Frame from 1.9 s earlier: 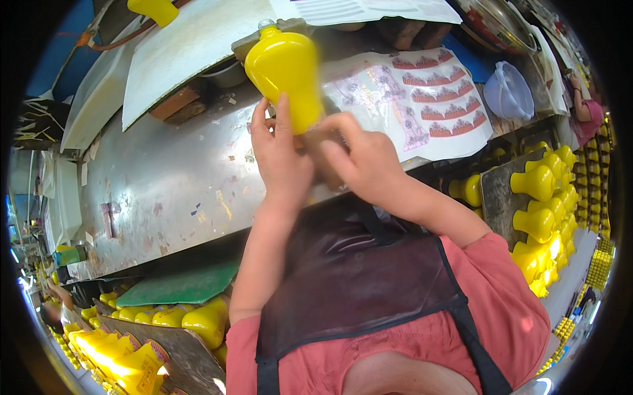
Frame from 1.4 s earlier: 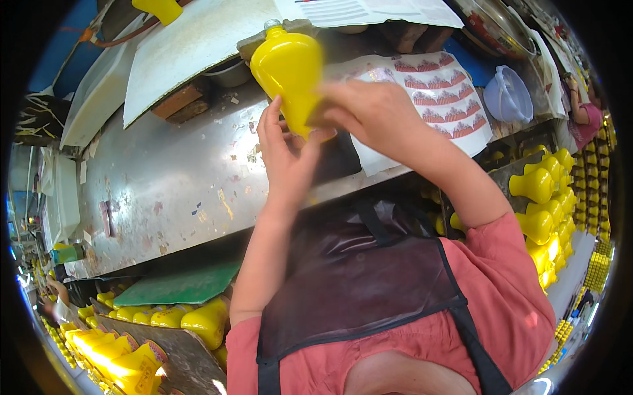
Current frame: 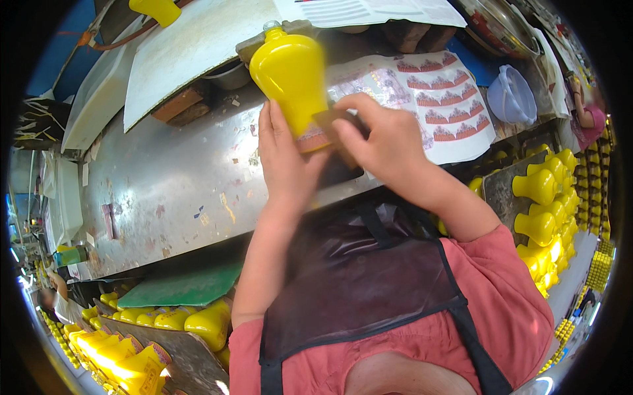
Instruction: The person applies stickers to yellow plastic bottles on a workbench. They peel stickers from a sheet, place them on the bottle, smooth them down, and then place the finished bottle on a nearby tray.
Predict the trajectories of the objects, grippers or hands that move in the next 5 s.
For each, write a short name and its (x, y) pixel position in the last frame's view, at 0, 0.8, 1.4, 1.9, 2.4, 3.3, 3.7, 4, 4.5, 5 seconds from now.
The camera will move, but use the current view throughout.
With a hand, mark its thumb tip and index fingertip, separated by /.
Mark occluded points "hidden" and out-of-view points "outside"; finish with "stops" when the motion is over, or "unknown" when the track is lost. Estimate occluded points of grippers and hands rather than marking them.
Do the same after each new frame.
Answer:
yellow bottle with red patterned base: (293, 81) (293, 79) (291, 76) (290, 80) (280, 80) (274, 79) (274, 80) (271, 77) (277, 81) (292, 85)
flat brown scraper: (339, 133) (330, 127) (307, 141) (324, 115) (313, 115) (320, 132) (310, 117) (296, 102) (299, 105) (351, 134)
left hand: (316, 140)/(278, 97) (321, 135)/(275, 102) (324, 142)/(278, 105) (318, 143)/(268, 97) (297, 136)/(260, 102) (258, 143)/(274, 109) (263, 143)/(275, 110) (268, 147)/(279, 115) (287, 143)/(281, 110) (310, 145)/(272, 112)
right hand: (336, 126)/(339, 112) (338, 125)/(334, 111) (310, 132)/(296, 126) (336, 111)/(325, 99) (320, 101)/(308, 85) (317, 145)/(327, 122) (315, 122)/(307, 96) (295, 99)/(287, 78) (319, 111)/(310, 96) (348, 148)/(352, 132)

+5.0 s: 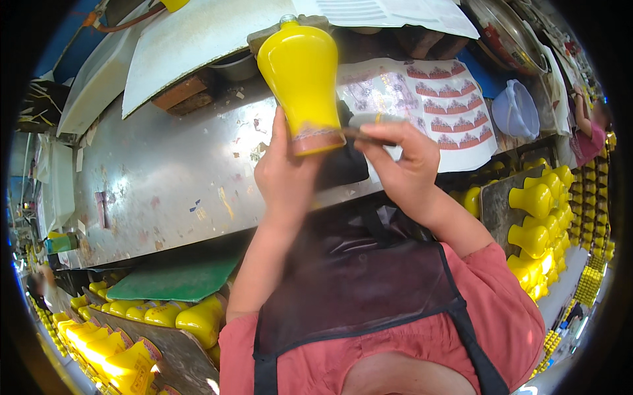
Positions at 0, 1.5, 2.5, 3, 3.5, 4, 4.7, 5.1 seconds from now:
yellow bottle with red patterned base: (303, 81) (305, 85) (301, 91) (300, 88) (314, 66) stops
flat brown scraper: (361, 136) (346, 101) (437, 40) (448, 56) (462, 84) (441, 127) (449, 146) (443, 129)
clear sticker with red lettering: hidden outside outside (431, 8) (419, 37) (410, 92) (408, 101) (397, 97)
left hand: (316, 144)/(280, 108) (307, 101)/(274, 73) (300, 125)/(263, 86) (297, 119)/(262, 83) (392, 88)/(366, 23) (361, 99)/(353, 86) (354, 109)/(344, 93) (349, 111)/(337, 94)
right hand: (356, 150)/(364, 135) (357, 106)/(355, 88) (435, 15)/(431, 15) (432, 26)/(433, 26) (420, 50)/(417, 55) (390, 86)/(392, 83) (393, 124)/(364, 81) (380, 91)/(364, 80)

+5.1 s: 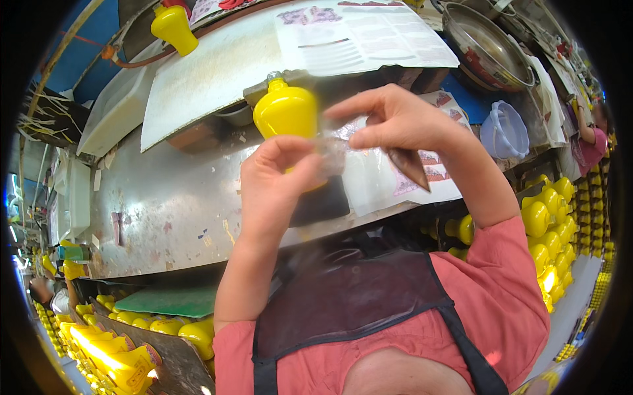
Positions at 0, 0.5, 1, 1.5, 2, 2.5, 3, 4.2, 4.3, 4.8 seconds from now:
flat brown scraper: (408, 166) (369, 98) (354, 111) (341, 122) (331, 131) (336, 136) (329, 147) (344, 187) (343, 187) (350, 189)
clear sticker with red lettering: (331, 153) (299, 68) (280, 114) (279, 118) (289, 122) (280, 115) (287, 114) (289, 129) stops
left hand: (321, 158)/(312, 143) (289, 130)/(262, 115) (284, 112)/(254, 95) (284, 120)/(264, 100) (263, 113)/(256, 98) (244, 110)/(257, 97) (263, 110)/(258, 100) (291, 154)/(260, 130) (293, 153)/(262, 129) (284, 155)/(259, 128)
right hand: (348, 138)/(337, 128) (312, 60)/(313, 70) (312, 177)/(306, 153) (320, 185)/(313, 169) (278, 104)/(291, 87) (298, 87)/(290, 76) (299, 104)/(292, 88) (309, 144)/(319, 105) (307, 146)/(315, 106) (313, 143)/(319, 110)

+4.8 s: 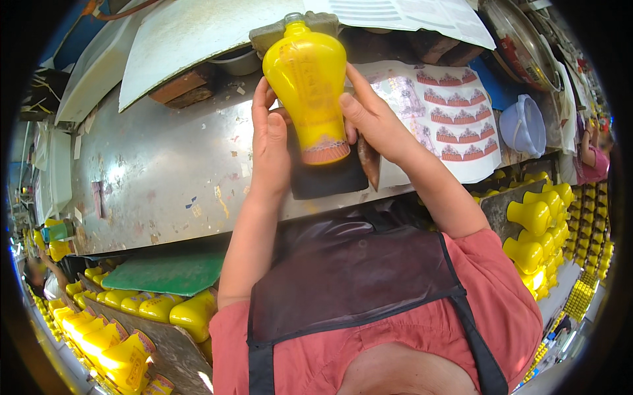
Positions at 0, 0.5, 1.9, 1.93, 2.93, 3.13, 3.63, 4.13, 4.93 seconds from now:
left hand: (296, 113)/(264, 78) (305, 114)/(267, 80) (290, 116)/(266, 83) (290, 116)/(265, 83) (276, 116)/(265, 86) (278, 119)/(268, 87) (275, 115)/(267, 87) (290, 114)/(269, 86) (294, 113)/(272, 85)
right hand: (333, 101)/(339, 63) (329, 102)/(342, 58) (332, 111)/(339, 70) (332, 111)/(340, 69) (346, 95)/(342, 70) (348, 103)/(341, 74) (342, 104)/(345, 69) (337, 104)/(346, 65) (328, 107)/(344, 63)

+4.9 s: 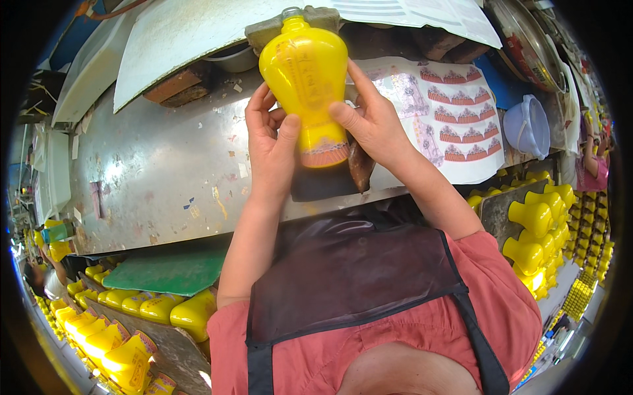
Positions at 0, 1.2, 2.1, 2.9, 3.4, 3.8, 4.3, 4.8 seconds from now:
flat brown scraper: (361, 166) (372, 161) (365, 163) (369, 117) (370, 92) (370, 72) (369, 50) (342, 131)
left hand: (293, 113)/(270, 83) (286, 115)/(269, 82) (307, 120)/(262, 81) (327, 102)/(280, 50) (330, 100)/(284, 44) (325, 106)/(288, 45) (318, 102)/(279, 46) (300, 108)/(261, 74)
right hand: (328, 107)/(345, 60) (343, 103)/(353, 60) (335, 106)/(349, 59) (319, 76)/(297, 46) (326, 81)/(303, 48) (327, 83)/(308, 42) (363, 25)/(348, 18) (352, 159)/(343, 158)

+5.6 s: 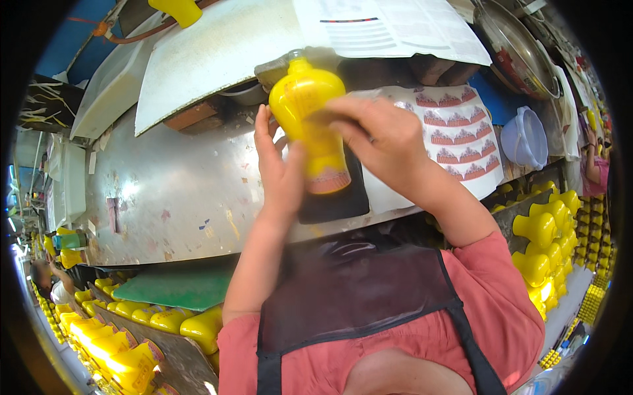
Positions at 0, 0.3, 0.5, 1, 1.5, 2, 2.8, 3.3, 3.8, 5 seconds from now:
flat brown scraper: (329, 117) (352, 117) (350, 152) (349, 125) (348, 98) (345, 70) (305, 137) (321, 151) (340, 150) (291, 67)
clear sticker with red lettering: (311, 107) (317, 113) (313, 118) (313, 119) (315, 118) (326, 116) (322, 110) (313, 116) (303, 119) (323, 119)
left hand: (299, 135)/(265, 103) (297, 94)/(284, 78) (290, 84)/(290, 77) (281, 80)/(288, 79) (281, 90)/(283, 80) (290, 99)/(281, 80) (275, 74)/(287, 71) (284, 76)/(290, 73) (280, 97)/(276, 84) (312, 89)/(282, 80)
right hand: (340, 119)/(335, 101) (340, 79)/(334, 66) (320, 109)/(312, 81) (319, 115)/(313, 77) (323, 116)/(317, 79) (339, 57)/(324, 43) (330, 173)/(310, 161) (340, 169)/(327, 160) (361, 149)/(356, 143) (291, 56)/(285, 45)

